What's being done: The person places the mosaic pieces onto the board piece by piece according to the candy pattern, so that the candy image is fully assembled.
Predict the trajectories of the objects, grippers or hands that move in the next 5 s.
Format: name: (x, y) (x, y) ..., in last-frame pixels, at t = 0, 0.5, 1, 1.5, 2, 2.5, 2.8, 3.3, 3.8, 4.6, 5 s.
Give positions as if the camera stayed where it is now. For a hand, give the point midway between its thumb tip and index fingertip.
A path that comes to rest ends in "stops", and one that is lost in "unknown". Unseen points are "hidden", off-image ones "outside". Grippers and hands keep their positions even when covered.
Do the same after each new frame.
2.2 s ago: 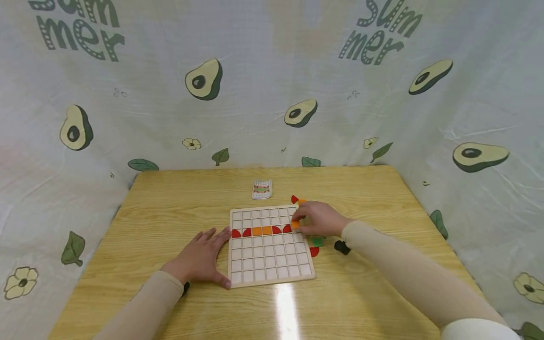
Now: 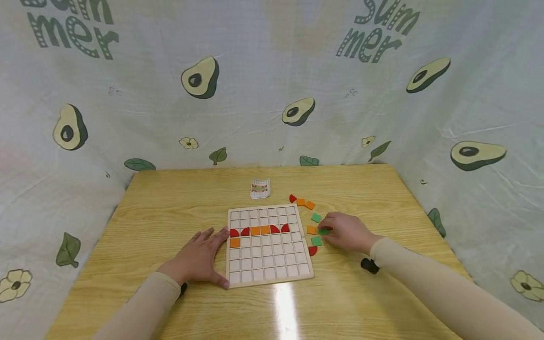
green square tile: (323, 231) (323, 232) (325, 232) (323, 234) (324, 232) (284, 228) (250, 239) (246, 242) stops
right hand: (323, 237) (324, 238) (326, 236) (326, 237) (329, 234) (285, 231) (252, 241) (245, 245) (246, 244) (322, 218) (342, 218)

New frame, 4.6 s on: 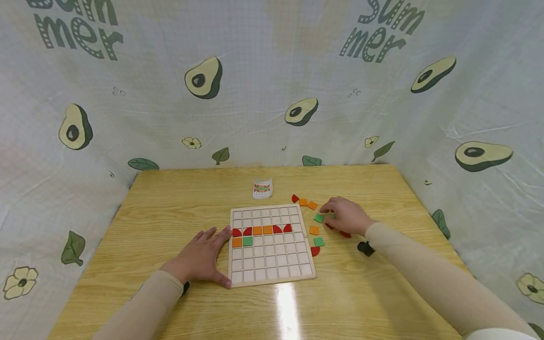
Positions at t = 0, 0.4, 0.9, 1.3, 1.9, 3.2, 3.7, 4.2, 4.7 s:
green square tile: (338, 217) (338, 217) (337, 218) (337, 215) (318, 217) (258, 241) stops
right hand: (325, 219) (345, 219) (343, 220) (342, 218) (320, 220) (259, 244) (279, 232) (320, 224) (319, 224)

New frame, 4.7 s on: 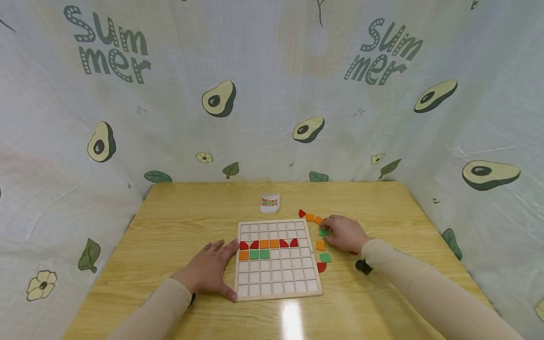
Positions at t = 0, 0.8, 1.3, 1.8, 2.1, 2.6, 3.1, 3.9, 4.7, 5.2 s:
green square tile: (324, 232) (323, 232) (311, 231) (277, 251) stops
green square tile: (326, 258) (326, 258) (326, 258) (326, 258) (326, 258) (326, 258) (326, 258) (325, 257) (323, 250) (291, 248)
right hand: (325, 237) (326, 236) (314, 235) (279, 253) (275, 256) (277, 256) (319, 252) (328, 261) (325, 254) (294, 251)

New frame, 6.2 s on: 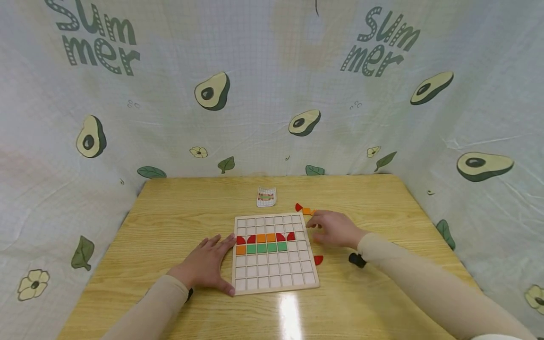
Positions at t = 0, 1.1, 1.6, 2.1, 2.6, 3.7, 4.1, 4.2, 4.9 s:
orange square tile: hidden (317, 239) (315, 237) (295, 243) stops
right hand: (312, 236) (320, 241) (317, 240) (297, 247) (294, 249) (338, 238) (334, 238) stops

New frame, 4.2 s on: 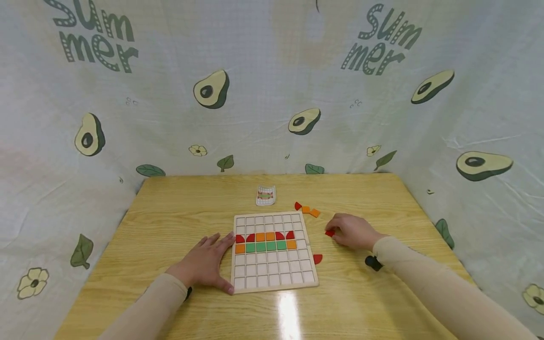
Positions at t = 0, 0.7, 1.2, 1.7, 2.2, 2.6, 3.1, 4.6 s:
red quarter-circle tile: (330, 232) (330, 233) (328, 234) (328, 234) (326, 235) (324, 235) (328, 236) (307, 228)
right hand: (333, 237) (332, 237) (330, 238) (330, 235) (330, 238) (328, 238) (330, 238) (306, 232)

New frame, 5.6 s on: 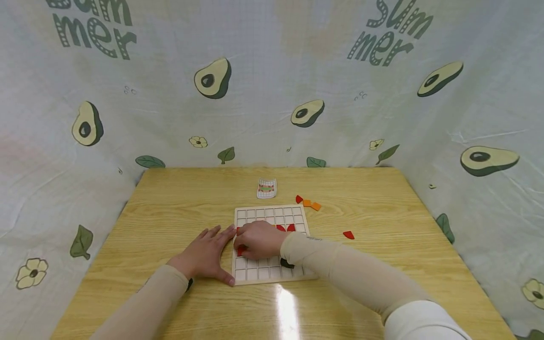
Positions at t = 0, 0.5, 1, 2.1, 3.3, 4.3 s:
red quarter-circle tile: (319, 252) (319, 252) (319, 252) (319, 250) (323, 242) (285, 234)
right hand: (238, 255) (237, 255) (284, 247) (324, 252) (326, 247) (287, 239)

